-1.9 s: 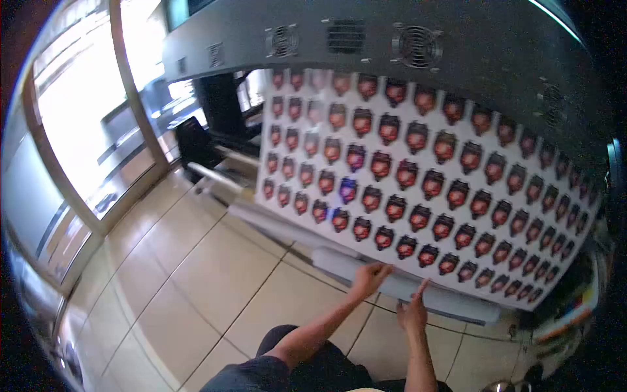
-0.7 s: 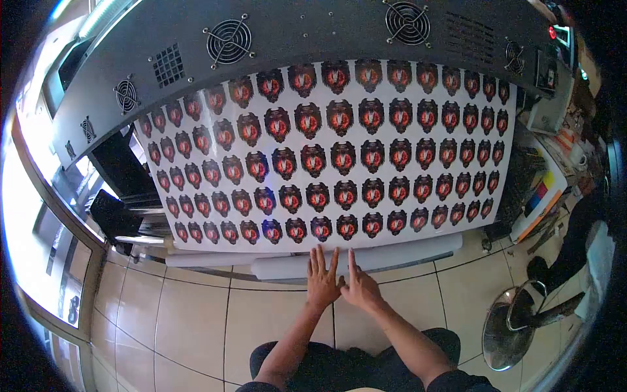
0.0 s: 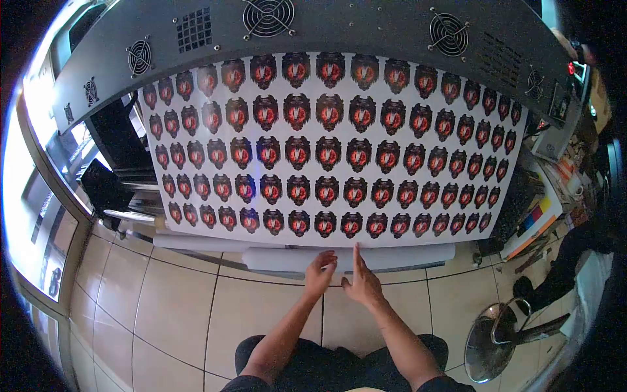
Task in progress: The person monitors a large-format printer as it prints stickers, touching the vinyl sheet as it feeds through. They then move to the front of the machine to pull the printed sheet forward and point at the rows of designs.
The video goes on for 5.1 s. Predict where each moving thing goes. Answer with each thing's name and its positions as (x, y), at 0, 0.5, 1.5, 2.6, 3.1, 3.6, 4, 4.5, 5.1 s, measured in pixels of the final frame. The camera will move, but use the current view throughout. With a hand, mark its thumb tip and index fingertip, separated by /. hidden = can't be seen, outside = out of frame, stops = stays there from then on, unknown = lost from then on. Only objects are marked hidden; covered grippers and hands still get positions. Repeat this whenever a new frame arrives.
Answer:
left hand: (335, 264)/(333, 251) (313, 246)/(317, 251) (312, 245)/(317, 250) (315, 247)/(320, 253) (315, 247)/(319, 252) (318, 248)/(322, 251) (323, 252)/(330, 253) (317, 251)/(328, 249) (317, 251)/(329, 248)
right hand: (344, 279)/(361, 243) (345, 282)/(361, 244) (348, 266)/(348, 258) (371, 250)/(369, 251) stops

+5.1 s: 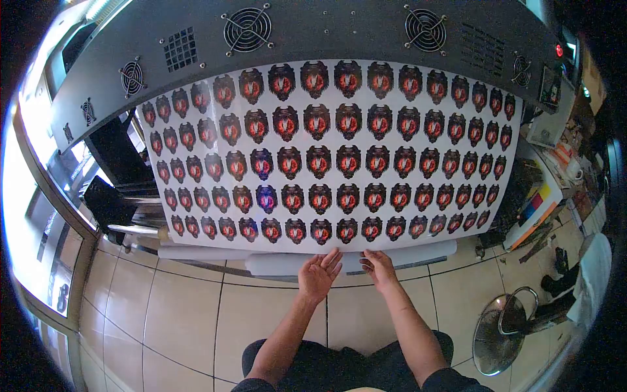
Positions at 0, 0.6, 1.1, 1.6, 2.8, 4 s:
left hand: (316, 256)/(327, 253) (316, 257)/(323, 255) (313, 258)/(323, 256) (313, 259)/(325, 257) (316, 258)/(325, 258) (312, 252)/(313, 256)

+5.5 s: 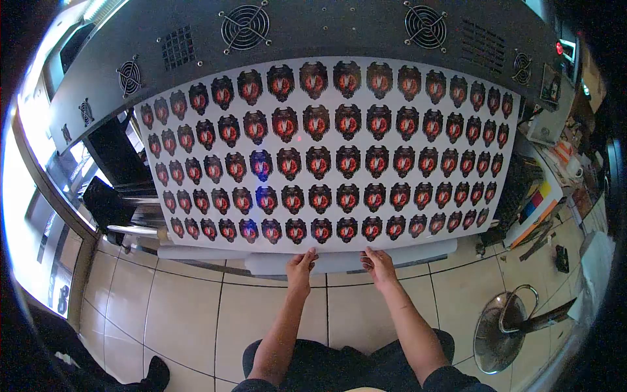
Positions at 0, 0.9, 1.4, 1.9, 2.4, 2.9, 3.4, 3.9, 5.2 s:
white vinyl sheet printed with red and black stickers: (332, 159) (331, 158) (331, 158) (331, 158) (331, 158) (331, 157) (332, 157) (332, 157) (337, 191)
left hand: (311, 250)/(313, 254) (311, 249)/(314, 254) (312, 249)/(314, 254) (312, 249)/(314, 255) (312, 249)/(314, 255) (312, 249)/(314, 254) (304, 250)/(308, 253) (289, 250)/(291, 252) (282, 280)/(285, 285)
right hand: (368, 248)/(364, 252) (368, 247)/(364, 252) (367, 247)/(364, 252) (367, 247)/(364, 251) (368, 246)/(364, 252) (367, 246)/(364, 251) (367, 247)/(364, 252) (366, 248)/(364, 251) (456, 292)/(448, 281)

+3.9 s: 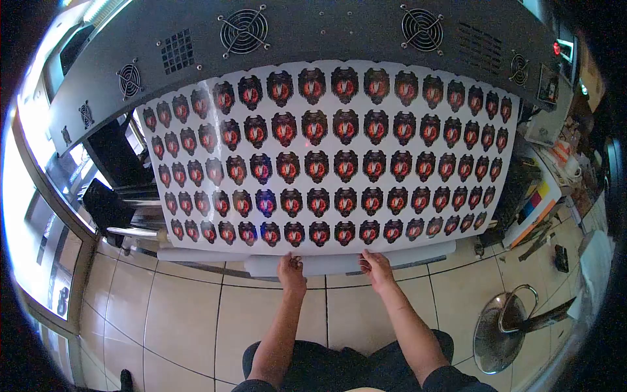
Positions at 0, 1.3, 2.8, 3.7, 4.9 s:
white vinyl sheet printed with red and black stickers: (331, 162) (333, 190) (334, 180) (366, 210) (366, 210)
left hand: (288, 253)/(290, 255) (282, 283)/(284, 288) (287, 266)/(290, 271) (209, 263)/(210, 254) unknown
right hand: (365, 251)/(363, 254) (453, 296)/(445, 285) unknown

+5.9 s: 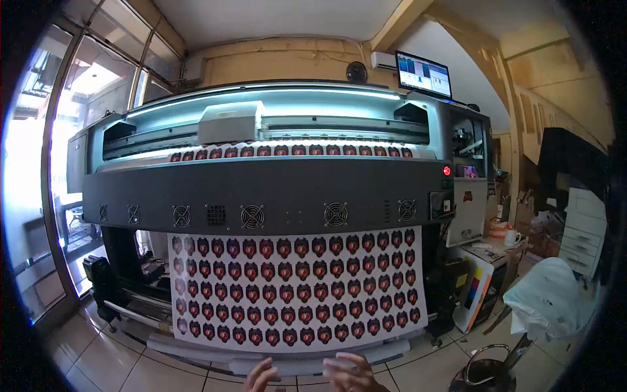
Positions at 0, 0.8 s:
left hand: (282, 380)/(276, 365) (268, 384)/(265, 381)
right hand: (336, 377)/(327, 364) (320, 380)/(319, 362)

